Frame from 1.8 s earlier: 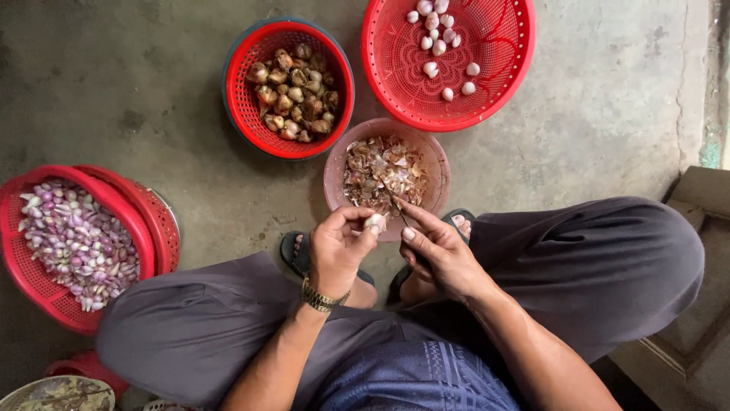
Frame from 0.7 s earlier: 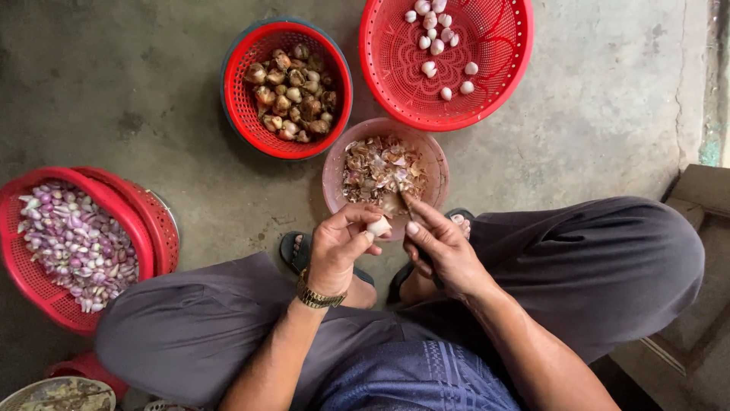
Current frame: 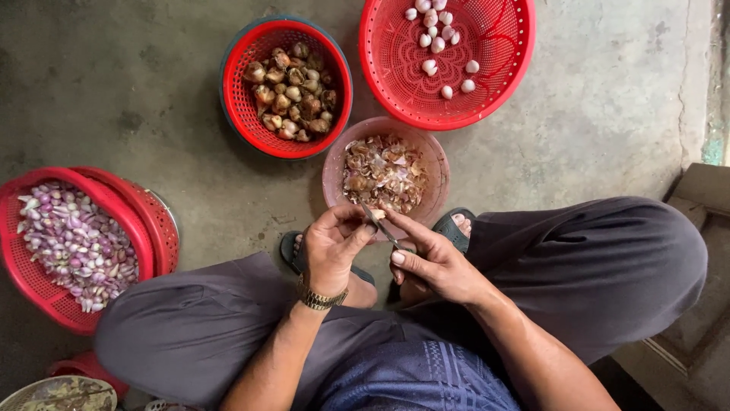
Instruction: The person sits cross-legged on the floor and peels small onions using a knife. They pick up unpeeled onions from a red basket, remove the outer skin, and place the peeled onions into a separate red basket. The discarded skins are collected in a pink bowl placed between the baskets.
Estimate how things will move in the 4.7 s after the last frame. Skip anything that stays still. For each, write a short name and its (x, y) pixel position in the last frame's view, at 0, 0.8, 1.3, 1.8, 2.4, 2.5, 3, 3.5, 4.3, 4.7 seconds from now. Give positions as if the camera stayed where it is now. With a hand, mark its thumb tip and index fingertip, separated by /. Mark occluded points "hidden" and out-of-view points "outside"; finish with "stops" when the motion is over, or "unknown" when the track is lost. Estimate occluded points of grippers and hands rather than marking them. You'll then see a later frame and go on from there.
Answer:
small knife with green handle: (390, 236) (394, 232) (405, 226) (397, 240) (398, 233) (398, 234) (393, 238) (399, 235) (397, 229) (398, 236)
left hand: (375, 227)/(364, 213) (393, 238)/(380, 225) (369, 223)/(372, 208) (372, 227)/(364, 203) (373, 225)/(362, 192) (370, 226)/(363, 198) (378, 232)/(364, 209) (384, 231)/(368, 213) (371, 222)/(370, 207) (378, 229)/(367, 208)
right hand: (395, 257)/(382, 210) (394, 247)/(382, 213) (406, 234)/(396, 210) (398, 253)/(382, 207) (403, 247)/(386, 214) (401, 248)/(384, 215) (399, 257)/(381, 213) (402, 248)/(386, 212) (402, 244)/(388, 213) (399, 251)/(384, 208)

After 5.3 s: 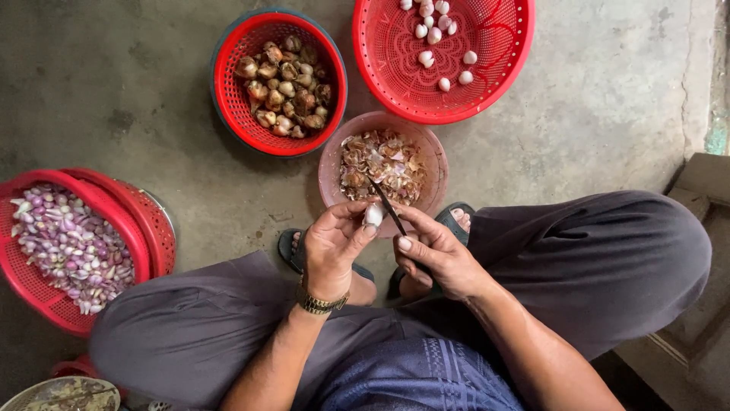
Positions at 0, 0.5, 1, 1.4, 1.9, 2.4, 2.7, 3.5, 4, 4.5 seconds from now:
small knife with green handle: (398, 224) (398, 225) (400, 232) (395, 235) (410, 210) (423, 203) (413, 207) (413, 210) (420, 202) (439, 202)
small pale onion: (374, 215) (372, 216) (373, 219) (372, 218) (369, 209) (365, 182) (377, 187) (393, 189) (380, 184) (417, 71)
left hand: (375, 229)/(365, 204) (366, 225)/(364, 200) (366, 223)/(370, 204) (377, 230)/(368, 202) (367, 216)/(367, 194) (358, 182)/(358, 170) (376, 192)/(368, 177) (388, 194)/(380, 180) (369, 183)/(371, 172) (355, 85)/(346, 76)
right hand: (403, 242)/(387, 205) (402, 241)/(387, 206) (403, 251)/(386, 198) (399, 250)/(380, 213) (412, 223)/(404, 188) (425, 213)/(420, 180) (416, 220)/(411, 183) (414, 224)/(411, 179) (422, 214)/(418, 178) (433, 198)/(415, 188)

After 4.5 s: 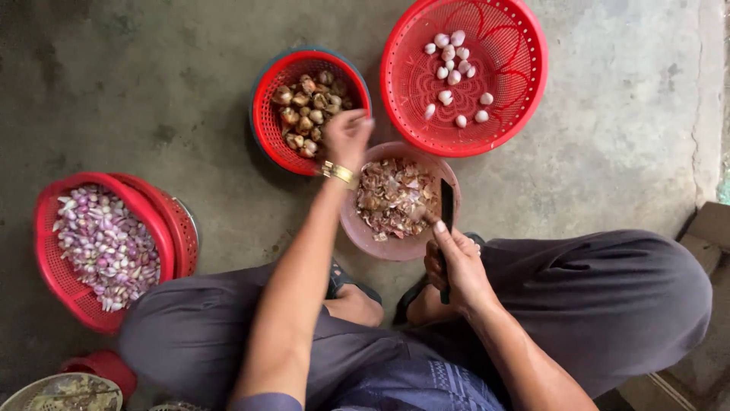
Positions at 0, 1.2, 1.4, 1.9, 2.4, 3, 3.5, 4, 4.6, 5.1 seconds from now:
small knife with green handle: (446, 228) (407, 249) (395, 257) (390, 264) (392, 258) (398, 254) (406, 249) (399, 243) (411, 238) (407, 245)
small pale onion: (430, 111) (472, 66) stops
small brown-skinned onion: hidden (370, 226) (366, 235) (369, 235) (375, 241) (382, 241) (390, 239) (383, 232) (374, 231) (383, 232)
left hand: (373, 120)/(365, 111) (370, 243)/(370, 209) (370, 252)/(366, 223) (373, 254)/(365, 223) (388, 262)/(370, 235) (396, 257)/(376, 238) (398, 256)/(387, 227) (388, 247)/(381, 226) (378, 239)/(373, 215) (379, 241)/(379, 220)
right hand: (440, 224)/(423, 215) (422, 250)/(400, 217) (406, 263)/(384, 238) (397, 280)/(383, 235) (398, 277)/(385, 235) (402, 264)/(387, 236) (413, 259)/(398, 237) (405, 258)/(395, 235) (415, 247)/(407, 214) (414, 257)/(397, 224)

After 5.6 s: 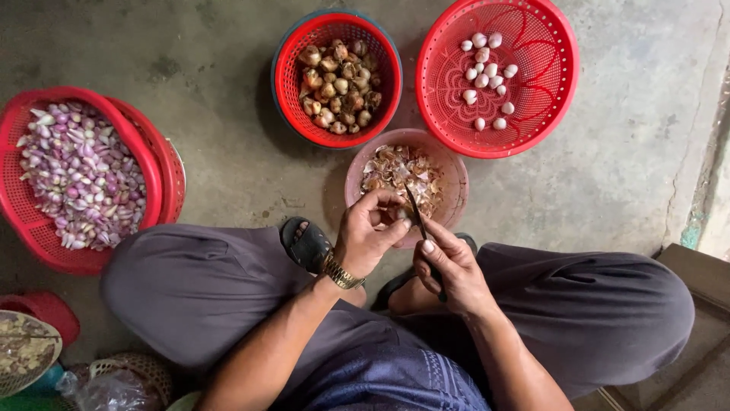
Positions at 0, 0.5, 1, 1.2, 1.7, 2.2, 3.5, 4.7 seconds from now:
small knife with green handle: (422, 231) (432, 223) (421, 231) (421, 228) (435, 216) (419, 236) (447, 210) (407, 247)
small brown-skinned onion: (401, 213) (408, 212) (402, 212) (404, 215) (391, 211) (391, 217) hidden (385, 228)
small pinkish onion clove: hidden hidden hidden hidden (401, 202) (400, 207) (430, 151) (493, 95)
left hand: (408, 223)/(402, 202) (401, 218)/(405, 197) (406, 224)/(406, 201) (407, 229)/(404, 209) (399, 217)/(390, 200) (404, 227)/(397, 210) (470, 149)/(446, 142) (396, 238)/(389, 221)
right hand: (427, 244)/(416, 215) (436, 235)/(431, 205) (423, 244)/(425, 197) (427, 242)/(420, 210) (440, 230)/(437, 200) (421, 247)/(420, 200) (446, 221)/(445, 204) (410, 265)/(400, 222)

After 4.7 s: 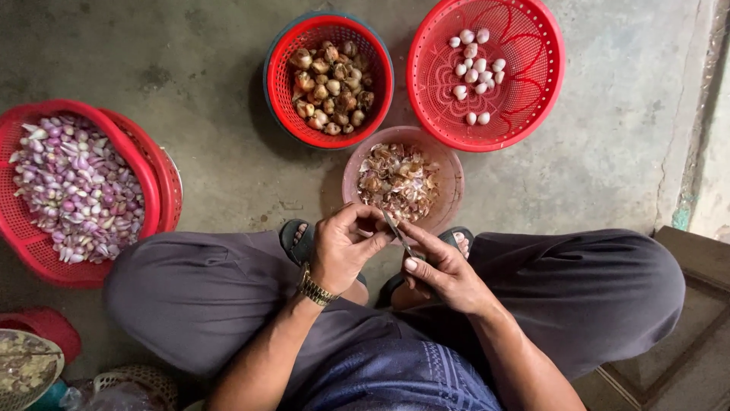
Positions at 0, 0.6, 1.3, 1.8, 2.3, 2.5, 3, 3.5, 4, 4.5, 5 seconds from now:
small knife with green handle: (405, 245) (413, 239) (415, 245) (414, 237) (416, 233) (420, 230) (417, 239) (427, 223) (419, 237) (419, 233) (426, 225)
small brown-skinned onion: (382, 227) (396, 228) (394, 220) (394, 226) (396, 223) (400, 222) stops
left hand: (394, 237)/(386, 221) (401, 238)/(396, 221) (393, 227)/(394, 204) (396, 230)/(392, 219) (400, 232)/(395, 215) (401, 230)/(398, 210) (403, 236)/(397, 212) (397, 225)/(402, 210) (397, 230)/(397, 212) (401, 232)/(398, 211) (398, 233)/(406, 212)
right hand: (409, 263)/(398, 221) (417, 247)/(405, 225) (413, 260)/(405, 207) (416, 253)/(405, 217) (420, 248)/(412, 217) (422, 248)/(414, 213) (416, 253)/(404, 210) (430, 238)/(422, 202) (423, 253)/(412, 215) (422, 249)/(417, 215) (426, 238)/(422, 206)

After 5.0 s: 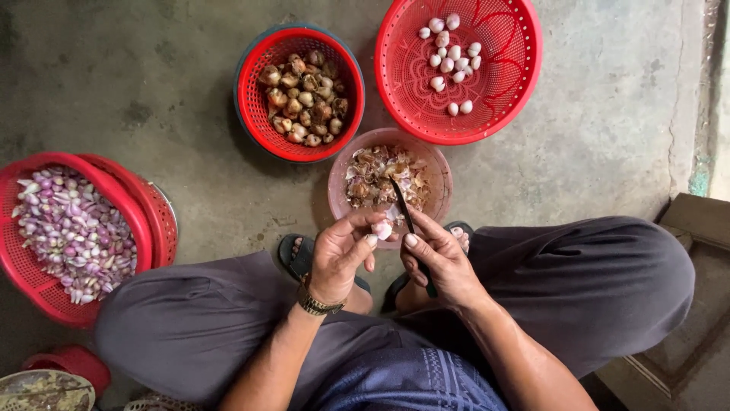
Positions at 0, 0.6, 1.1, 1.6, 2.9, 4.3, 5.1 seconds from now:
small knife with green handle: (409, 224) (400, 235) (394, 244) (398, 239) (394, 241) (399, 241) (424, 217)
small brown-skinned onion: (381, 229) (378, 222) (375, 229) (382, 231) (376, 233) (378, 235) (378, 209)
left hand: (377, 237)/(384, 214) (376, 234)/(374, 209) (382, 240)/(377, 220) (384, 242)/(375, 221) (388, 243)/(376, 223) (376, 236)/(375, 224) (377, 204)/(377, 197)
right hand: (411, 238)/(404, 204) (410, 245)/(397, 204) (400, 262)/(387, 216) (403, 250)/(388, 219) (397, 256)/(385, 221) (406, 250)/(386, 219) (429, 221)/(420, 191)

